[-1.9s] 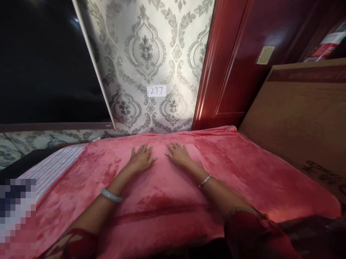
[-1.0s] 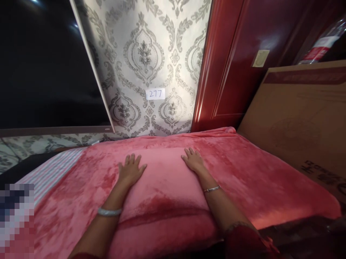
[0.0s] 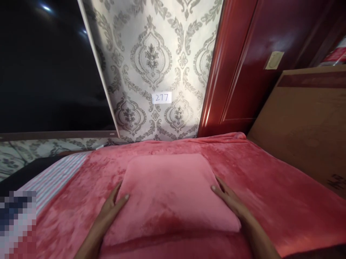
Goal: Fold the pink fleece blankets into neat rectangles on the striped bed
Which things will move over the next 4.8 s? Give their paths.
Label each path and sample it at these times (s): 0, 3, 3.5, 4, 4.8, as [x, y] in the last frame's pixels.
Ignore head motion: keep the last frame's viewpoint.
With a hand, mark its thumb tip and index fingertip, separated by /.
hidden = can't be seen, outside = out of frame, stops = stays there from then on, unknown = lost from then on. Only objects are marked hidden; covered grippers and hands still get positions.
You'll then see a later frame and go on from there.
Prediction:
folded pink fleece blanket: [169, 193] [165, 191] [167, 192] [168, 194] [169, 203]
left hand: [129, 192]/[123, 181] [133, 169]/[130, 168] unknown
right hand: [211, 185]/[210, 174] [202, 175]/[204, 166] [208, 182]/[209, 172] [208, 186]/[209, 171] [251, 247]/[245, 237]

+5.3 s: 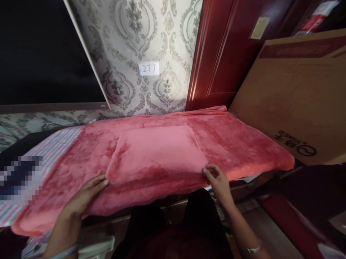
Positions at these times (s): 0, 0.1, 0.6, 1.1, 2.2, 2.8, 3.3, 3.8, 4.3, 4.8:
left hand: [112, 181]/[110, 179] [113, 180]/[113, 177] [108, 179]/[104, 176] [114, 176]/[109, 181] [118, 161]/[117, 165] [121, 146]/[115, 141] [120, 142]/[120, 138] [124, 138]/[119, 132] [159, 158]/[156, 145] [156, 157]/[152, 144]
right hand: [203, 168]/[205, 168] [202, 167]/[205, 166] [206, 167]/[209, 172] [209, 162]/[211, 164] [194, 156]/[193, 146] [173, 148]/[171, 142] [172, 141]/[174, 134] [172, 140]/[173, 133] [173, 141]/[174, 133] [159, 144]/[160, 135]

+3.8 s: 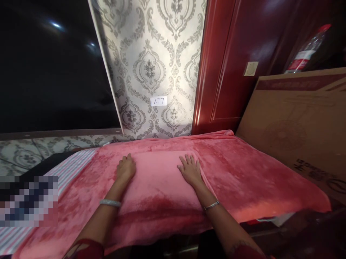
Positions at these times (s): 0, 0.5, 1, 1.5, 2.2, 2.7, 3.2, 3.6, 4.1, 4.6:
left hand: [134, 161]/[130, 155] [166, 185]/[163, 169] [163, 183]/[159, 169] [147, 183]/[143, 171] [146, 160]/[142, 156] [149, 159]/[143, 154] [166, 195]/[165, 178] [155, 208]/[159, 190] [152, 209]/[166, 195] [160, 203]/[170, 186]
right hand: [179, 165]/[180, 157] [180, 166]/[181, 157] [166, 168]/[167, 159] [167, 170]/[167, 160] [182, 160]/[183, 154] [182, 159]/[184, 153] [173, 184]/[174, 171] [186, 194]/[182, 182] [211, 211]/[196, 188] [210, 190]/[196, 175]

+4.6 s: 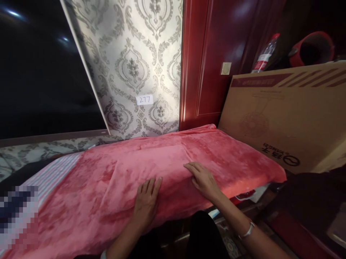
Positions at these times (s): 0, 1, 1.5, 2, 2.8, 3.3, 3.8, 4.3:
folded pink fleece blanket: [150, 176] [151, 166] [170, 182] [157, 162] [153, 174] stops
left hand: [152, 196]/[160, 179] [150, 179]/[159, 163] [149, 203]/[164, 182] [130, 154]/[131, 144] [131, 181]/[129, 174] [131, 186]/[130, 180] [116, 194]/[117, 185] [122, 206]/[118, 188]
right hand: [196, 178]/[183, 166] [199, 174]/[195, 169] unknown

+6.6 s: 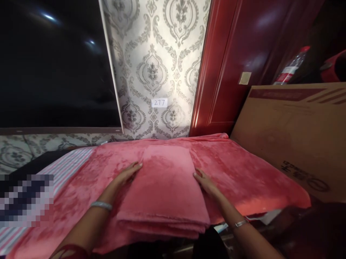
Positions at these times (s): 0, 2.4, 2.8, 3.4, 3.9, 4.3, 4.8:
folded pink fleece blanket: [165, 187] [171, 169] [236, 166] hidden hidden hidden hidden
right hand: [193, 171]/[191, 167] [210, 153]/[207, 143] [314, 153]/[299, 136] unknown

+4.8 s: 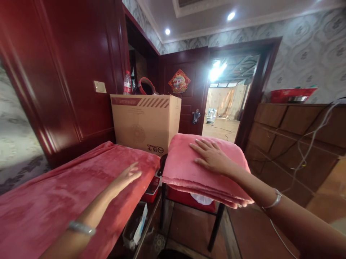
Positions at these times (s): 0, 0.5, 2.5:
left hand: [141, 171]/[138, 163] outside unknown
right hand: [192, 160]/[188, 145] outside/[77, 253] outside

